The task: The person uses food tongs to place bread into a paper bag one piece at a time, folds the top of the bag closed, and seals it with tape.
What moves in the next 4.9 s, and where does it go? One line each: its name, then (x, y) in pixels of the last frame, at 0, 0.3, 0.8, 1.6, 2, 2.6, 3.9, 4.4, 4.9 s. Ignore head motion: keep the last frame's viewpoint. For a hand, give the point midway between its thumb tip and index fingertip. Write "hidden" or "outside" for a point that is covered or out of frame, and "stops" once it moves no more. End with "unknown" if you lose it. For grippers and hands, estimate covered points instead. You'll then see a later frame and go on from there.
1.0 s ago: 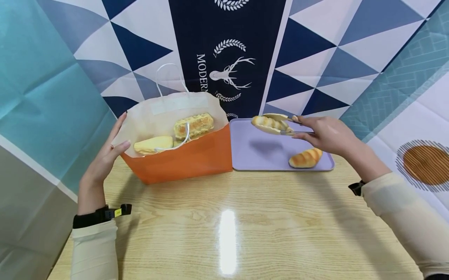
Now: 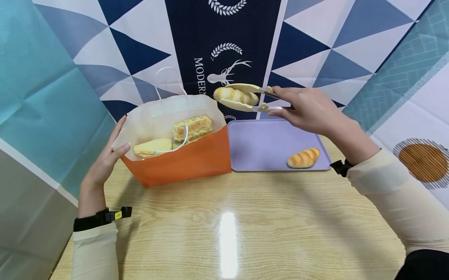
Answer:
cream-tipped food tongs: (261, 99) (244, 96) (214, 104) (184, 110) (193, 105) (242, 91) (316, 143) (319, 155) (319, 158)
pale ridged bread roll: (236, 96) (217, 95) (189, 105) (163, 117) (155, 147) stops
right hand: (278, 101) (260, 99) (229, 104) (199, 109) (206, 105) (254, 95) (329, 144) (332, 156) (332, 158)

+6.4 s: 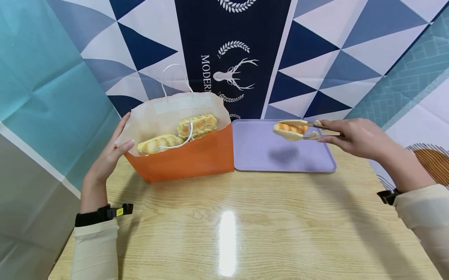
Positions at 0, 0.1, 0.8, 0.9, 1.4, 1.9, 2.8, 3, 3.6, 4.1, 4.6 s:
cream-tipped food tongs: (313, 131) (312, 124) (288, 101) (283, 97) (250, 95) (229, 102) (228, 102) (238, 97) (288, 99) (329, 115) (356, 136)
orange-striped bread roll: (291, 128) (289, 121) (258, 99) (253, 95) (221, 95) (204, 103) hidden hidden hidden hidden hidden
right hand: (327, 132) (327, 126) (304, 102) (299, 99) (265, 95) (242, 102) (242, 100) (254, 97) (303, 100) (342, 116) (367, 136)

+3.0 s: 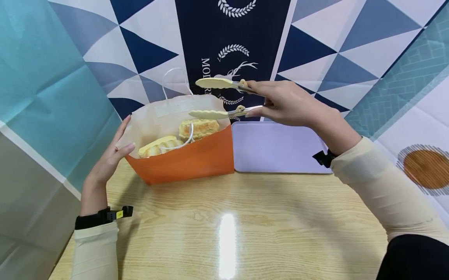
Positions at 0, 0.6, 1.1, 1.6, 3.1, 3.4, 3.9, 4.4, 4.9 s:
cream-tipped food tongs: (239, 99) (287, 101) (327, 116) (354, 137) (352, 161) (352, 160) (356, 166) stops
right hand: (254, 99) (302, 101) (340, 117) (364, 137) (361, 169) (362, 170) (358, 139) (266, 141) (234, 149)

